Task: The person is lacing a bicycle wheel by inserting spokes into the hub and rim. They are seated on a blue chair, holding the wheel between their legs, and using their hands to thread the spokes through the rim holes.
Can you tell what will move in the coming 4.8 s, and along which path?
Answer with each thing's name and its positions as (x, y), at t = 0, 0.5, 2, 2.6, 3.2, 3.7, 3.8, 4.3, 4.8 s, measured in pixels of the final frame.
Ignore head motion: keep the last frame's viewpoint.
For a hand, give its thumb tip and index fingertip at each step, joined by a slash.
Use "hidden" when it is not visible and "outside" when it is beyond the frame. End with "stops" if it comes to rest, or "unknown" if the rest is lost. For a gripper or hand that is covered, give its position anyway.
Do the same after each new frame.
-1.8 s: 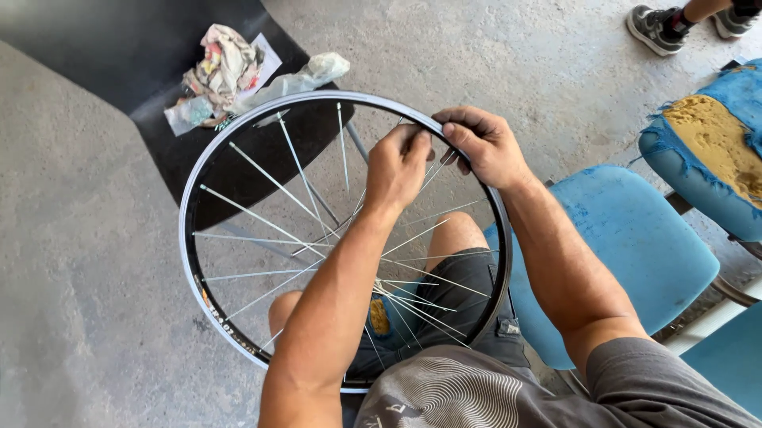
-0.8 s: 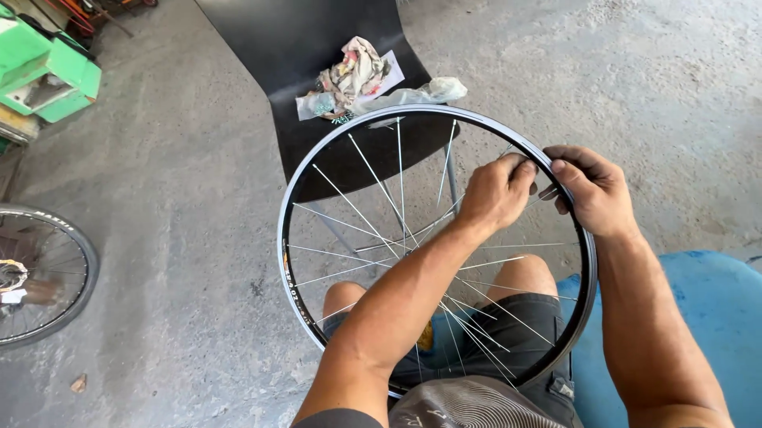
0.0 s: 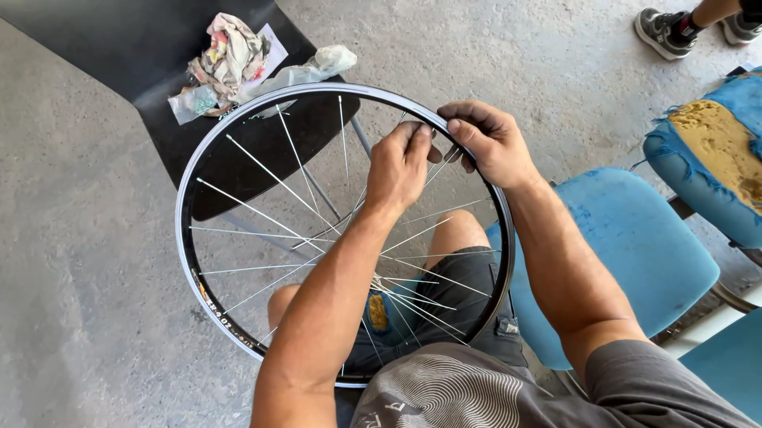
bicycle wheel with black and silver rim: (345, 235) (341, 234) (335, 236) (341, 240) (342, 242) (337, 243) (336, 244) (322, 247) (311, 223)
left hand: (427, 130)/(435, 136) (435, 138)/(430, 133) (431, 130)/(433, 132) (333, 279)/(346, 255) (317, 288)/(308, 281) (358, 215)/(351, 203) (350, 209)/(336, 191) (331, 213)/(326, 193) (330, 225)/(336, 205)

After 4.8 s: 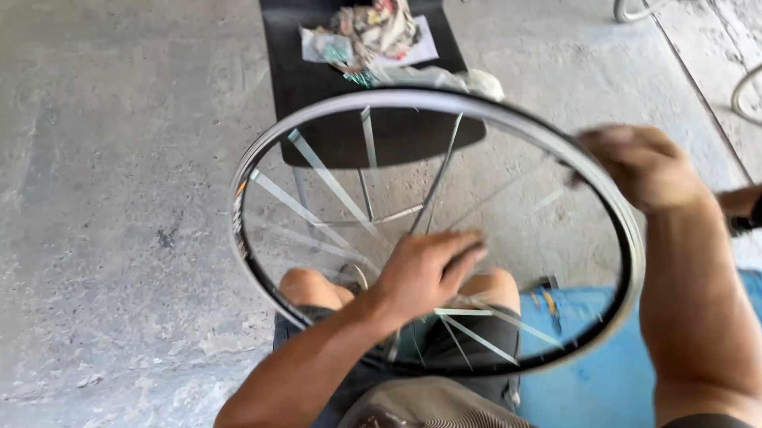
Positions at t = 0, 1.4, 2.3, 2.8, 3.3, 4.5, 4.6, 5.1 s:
bicycle wheel with black and silver rim: (436, 235) (430, 241) (423, 239) (421, 243) (422, 241) (459, 252) (460, 253) (467, 256)
left hand: (480, 253)/(485, 235) (525, 248)/(519, 241) (528, 266)/(526, 261) (533, 271)/(536, 265) (533, 267)/(537, 261) (583, 182)/(565, 183) (580, 180)/(566, 177) (577, 182)/(556, 168)
right hand: (603, 141)/(558, 157) (620, 170)/(622, 162) (647, 210)/(644, 202) (657, 217)/(653, 209) (668, 222)/(655, 206) (585, 203)/(574, 164) (586, 208)/(576, 164) (591, 213)/(590, 176)

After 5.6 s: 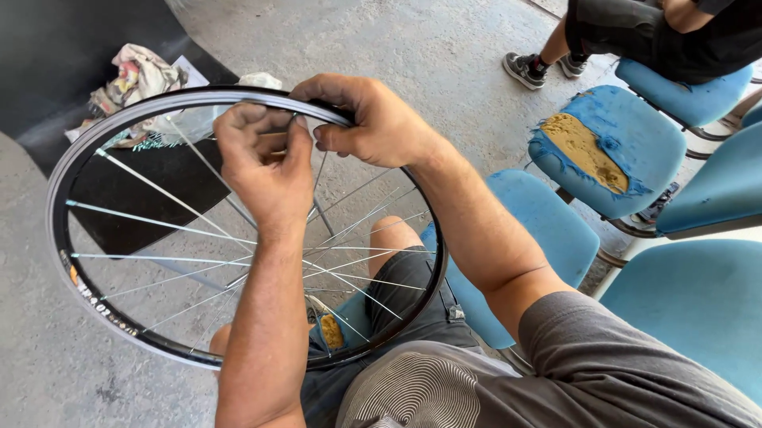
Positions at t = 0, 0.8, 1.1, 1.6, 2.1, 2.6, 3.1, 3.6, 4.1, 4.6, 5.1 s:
bicycle wheel with black and silver rim: (246, 232) (235, 247) (228, 252) (224, 257) (225, 262) (247, 241) (286, 219) (291, 215) (308, 209) (296, 206) (298, 208)
left hand: (298, 121)/(262, 119) (287, 122)/(265, 125) (283, 126)/(261, 125) (284, 130)/(252, 127) (282, 132)/(252, 123) (249, 281)/(262, 266) (315, 289)/(308, 274) (307, 280)/(310, 269) (334, 265)/(341, 263) (314, 256)/(316, 258) (318, 268)/(329, 261)
right hand: (320, 138)/(290, 106) (320, 142)/(287, 87) (319, 142)/(282, 88) (317, 146)/(284, 88) (321, 149)/(284, 91) (322, 121)/(308, 75) (353, 107)/(352, 79) (361, 96)/(359, 71) (387, 94)/(391, 82) (382, 103)/(385, 92) (400, 107)/(399, 89)

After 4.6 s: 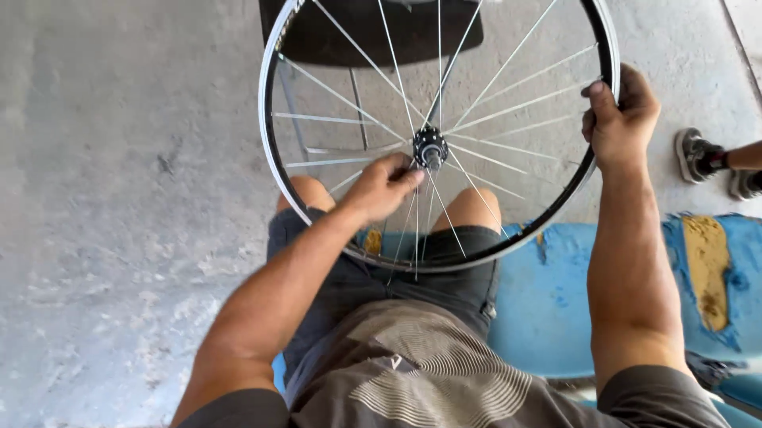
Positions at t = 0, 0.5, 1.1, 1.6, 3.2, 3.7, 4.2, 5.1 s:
bicycle wheel with black and silver rim: (437, 119) (441, 122) (433, 122) (465, 137) (407, 146) (408, 127) (414, 126) (315, 71)
left hand: (421, 174)/(420, 177) (420, 186)/(432, 188) (411, 190)/(420, 186) (466, 212)/(479, 200) (406, 219)/(404, 215) (348, 176)/(346, 175) (465, 126)/(462, 114) (314, 76)/(317, 57)
right hand: (596, 79)/(603, 71) (614, 95)/(625, 77) (600, 92)/(614, 75) (690, 48)/(639, 42) unknown

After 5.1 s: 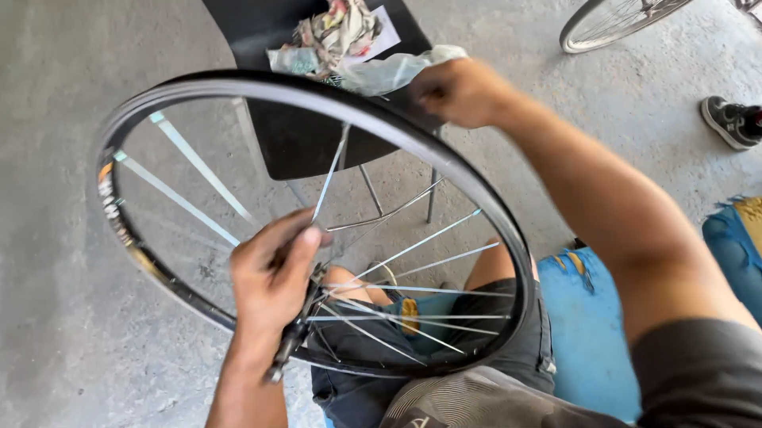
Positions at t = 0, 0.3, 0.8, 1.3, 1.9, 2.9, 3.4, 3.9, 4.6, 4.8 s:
bicycle wheel with black and silver rim: (316, 226) (270, 226) (269, 219) (296, 231) (305, 262) (301, 315) (295, 290) (312, 281) (307, 282) (304, 283)
left hand: (316, 232)/(315, 211) (294, 242)/(286, 219) (288, 227)/(285, 207) (322, 230)/(313, 206) (401, 260)/(396, 232) (403, 293)/(405, 276) (401, 281)/(401, 260) (393, 271)/(404, 259) (391, 280)/(405, 268) (391, 280)/(404, 267)
right hand: (428, 103)/(415, 104) (363, 102)/(345, 92) (339, 89)/(335, 83) (353, 62)/(348, 56) (506, 92)/(495, 64) (488, 176)/(481, 159) (506, 153)/(495, 132) (520, 157)/(502, 121) (485, 161)/(499, 129) (480, 160)/(494, 132)

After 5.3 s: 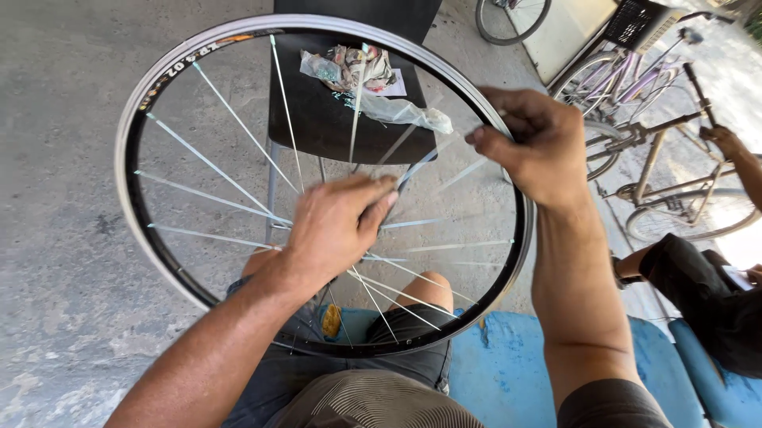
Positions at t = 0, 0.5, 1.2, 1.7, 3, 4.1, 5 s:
left hand: (392, 193)/(399, 179) (419, 114)/(419, 104) (433, 100)/(419, 90) (416, 100)/(416, 89) (383, 153)/(391, 146) (420, 88)/(418, 116) (437, 107)/(434, 108)
right hand: (470, 134)/(480, 107) (449, 112)/(443, 76) (451, 101)/(442, 82) (455, 100)/(441, 84) (460, 101)/(431, 81) (462, 106)/(434, 82) (466, 102)/(438, 84)

